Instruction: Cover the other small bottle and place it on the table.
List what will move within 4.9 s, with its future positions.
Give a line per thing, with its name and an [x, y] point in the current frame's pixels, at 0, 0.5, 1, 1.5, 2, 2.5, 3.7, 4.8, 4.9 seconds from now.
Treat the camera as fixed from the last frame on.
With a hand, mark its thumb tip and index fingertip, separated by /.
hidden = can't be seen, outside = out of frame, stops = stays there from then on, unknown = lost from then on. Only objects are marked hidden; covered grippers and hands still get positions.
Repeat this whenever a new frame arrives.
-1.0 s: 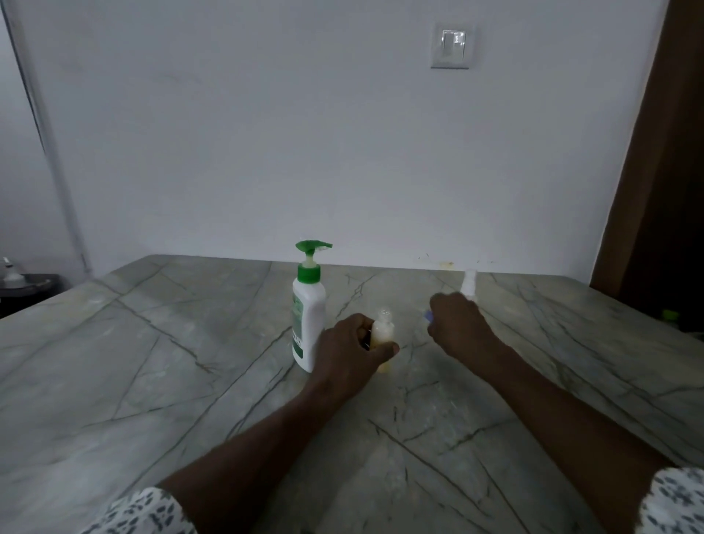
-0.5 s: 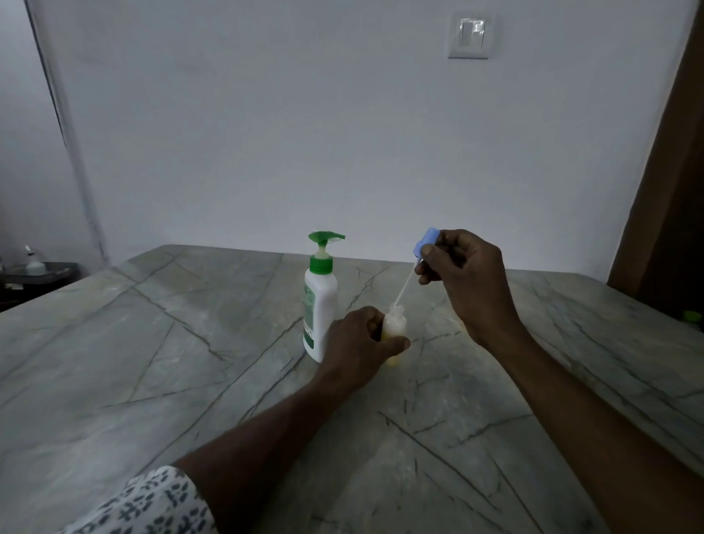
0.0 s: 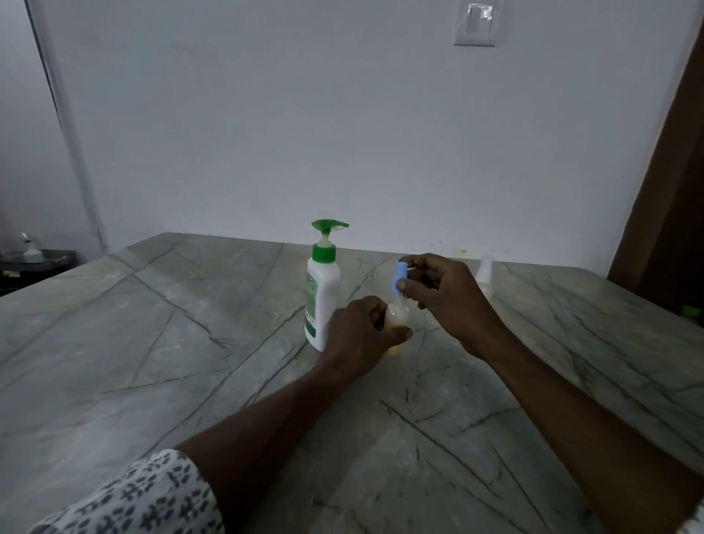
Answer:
blue spray cap with dip tube: [400, 277] [401, 290] [400, 292] [401, 289] [401, 293] [402, 291] [429, 252] [414, 267] [413, 268]
small labelled clear bottle of yellow liquid: [396, 327] [394, 328] [394, 329] [395, 328] [395, 329] [396, 330] [421, 287] [409, 298] [409, 294]
left hand: [410, 329]/[387, 322] [409, 329]/[384, 325] [411, 329]/[383, 327] [411, 331]/[382, 326] [412, 332]/[383, 327] [411, 332]/[382, 329] [394, 323]/[385, 299] [346, 250]/[327, 242] [346, 267]/[296, 242]
right hand: [399, 281]/[398, 264] [399, 299]/[396, 290] [396, 307]/[404, 301] [393, 301]/[404, 297] [400, 301]/[400, 295] [391, 303]/[411, 309] [425, 255]/[438, 270] [410, 277]/[430, 272] [425, 258]/[439, 251]

